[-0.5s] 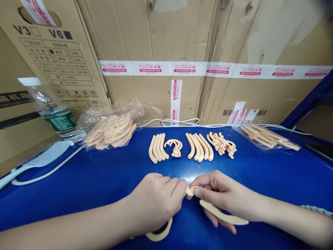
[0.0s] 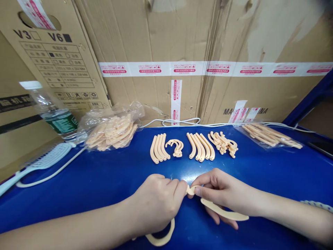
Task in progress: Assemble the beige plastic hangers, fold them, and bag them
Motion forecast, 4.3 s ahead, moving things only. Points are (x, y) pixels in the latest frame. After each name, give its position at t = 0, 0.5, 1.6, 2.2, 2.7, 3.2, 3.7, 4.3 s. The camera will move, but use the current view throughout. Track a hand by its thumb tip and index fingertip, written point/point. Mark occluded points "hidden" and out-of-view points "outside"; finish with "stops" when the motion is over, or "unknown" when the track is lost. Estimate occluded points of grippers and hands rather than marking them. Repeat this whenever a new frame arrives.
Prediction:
beige curved hanger arm: hidden hidden (173, 189) (174, 179) (173, 178) (174, 181) (174, 173) (169, 182)
beige hanger hook: (164, 239) (168, 238) (180, 184) (186, 163) (203, 167) (204, 169) (212, 160) (209, 171)
beige curved hanger arm: (223, 213) (224, 215) hidden (233, 144) stops
small beige hanger clip: (191, 190) (193, 191) (224, 142) hidden hidden hidden hidden hidden
left hand: (177, 190)/(181, 195) (176, 194)/(181, 199) (175, 154)/(170, 161) (172, 153)/(167, 161) (173, 154)/(166, 162) (173, 155)/(167, 163) (163, 157)/(157, 154) (188, 197)/(184, 203)
right hand: (191, 188)/(192, 200) (190, 187)/(194, 202) (231, 143)/(221, 148) (200, 198)/(187, 187) (197, 197)/(192, 193) (199, 201)/(193, 198) (200, 186)/(196, 182) (197, 199)/(195, 197)

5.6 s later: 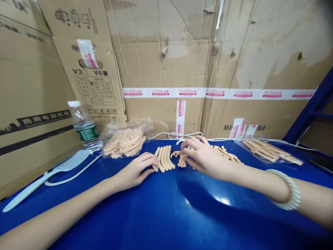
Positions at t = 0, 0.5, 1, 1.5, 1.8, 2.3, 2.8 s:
beige hanger hook: (183, 142) (178, 154) (177, 152) (181, 149) stops
left hand: (154, 168)/(159, 171) (162, 186)/(169, 169) (175, 190)/(176, 165) (169, 182)/(171, 161) unknown
right hand: (184, 157)/(182, 159) (183, 162)/(176, 159) (180, 164)/(177, 163) (188, 160)/(189, 144) (190, 158)/(190, 145) (215, 161)/(210, 147) (214, 154)/(209, 146)

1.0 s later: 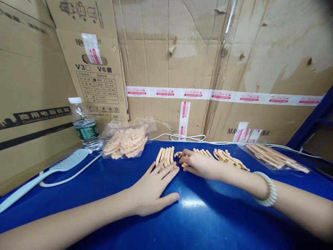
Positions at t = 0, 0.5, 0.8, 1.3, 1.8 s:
left hand: (180, 196)/(180, 168) (173, 186)/(175, 164) unknown
right hand: (184, 167)/(181, 167) (193, 164)/(194, 147) (194, 162)/(194, 148) (221, 166)/(215, 151) (218, 159)/(213, 149)

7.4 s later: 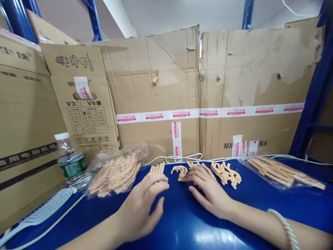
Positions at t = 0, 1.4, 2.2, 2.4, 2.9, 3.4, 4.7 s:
beige curved hanger arm: (151, 171) (147, 178) (159, 175) (175, 176) (176, 183) (168, 192) (167, 211)
beige hanger hook: (181, 170) (181, 170) (195, 170) (195, 171) (195, 171) (196, 177) (190, 185)
left hand: (157, 198)/(166, 188) (149, 191)/(152, 196) (153, 197)/(164, 201) (173, 199)/(181, 206) (181, 195)/(174, 181) (184, 203)/(179, 199) (187, 210)/(183, 222)
right hand: (192, 186)/(185, 184) (182, 174)/(178, 176) (200, 170)/(194, 168) (196, 181)/(191, 176) (193, 188)/(196, 182) (189, 196)/(189, 196) (187, 201)/(191, 207)

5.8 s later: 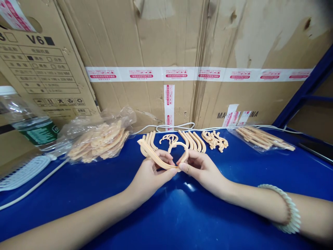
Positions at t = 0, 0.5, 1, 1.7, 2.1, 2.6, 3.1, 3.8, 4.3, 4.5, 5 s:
beige curved hanger arm: (155, 158) (151, 154) (148, 154) (146, 155) (147, 156) (149, 157) (151, 160) (152, 160) (151, 154) (152, 154) (160, 152)
beige hanger hook: (183, 149) (191, 149) (186, 145) (163, 149) (165, 150) (166, 155) (165, 158) (164, 158) (169, 147) (169, 143) (186, 133)
beige curved hanger arm: (185, 139) (184, 136) (184, 138) (182, 148) (175, 135) (194, 139) (190, 145) (188, 146) (192, 148) (194, 146) (204, 146)
left hand: (179, 171)/(172, 162) (176, 162)/(174, 157) (176, 162)/(174, 160) (177, 163)/(171, 161) (178, 164)/(171, 161) (178, 167)/(174, 163) (179, 173)/(177, 169) (179, 174)/(177, 170) (177, 168)/(173, 163) (178, 165)/(172, 161) (158, 152)/(156, 150)
right hand: (177, 165)/(181, 167) (189, 149)/(185, 148) (187, 149)/(183, 152) (194, 153)/(188, 150) (189, 146)/(184, 152) (184, 152)/(183, 151) (181, 161)/(177, 157) (180, 163)/(178, 161) (179, 166)/(180, 163) (179, 162)/(181, 160) (205, 150)/(202, 146)

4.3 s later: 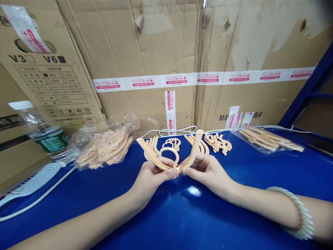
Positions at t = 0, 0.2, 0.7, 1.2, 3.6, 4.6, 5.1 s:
beige curved hanger arm: (155, 159) (155, 158) (162, 157) (166, 183) (163, 173) stops
beige hanger hook: (172, 151) (172, 148) (188, 137) (186, 161) (183, 154) stops
beige curved hanger arm: (194, 152) (196, 150) (206, 150) (205, 173) (201, 171) stops
left hand: (179, 172)/(175, 167) (180, 169)/(175, 165) (161, 157)/(159, 155) (155, 184)/(154, 182) unknown
right hand: (182, 171)/(182, 168) (181, 166)/(184, 164) (207, 153)/(204, 149) (216, 176)/(204, 168) (219, 166)/(221, 169) (219, 167)/(221, 170) (216, 170)/(215, 166)

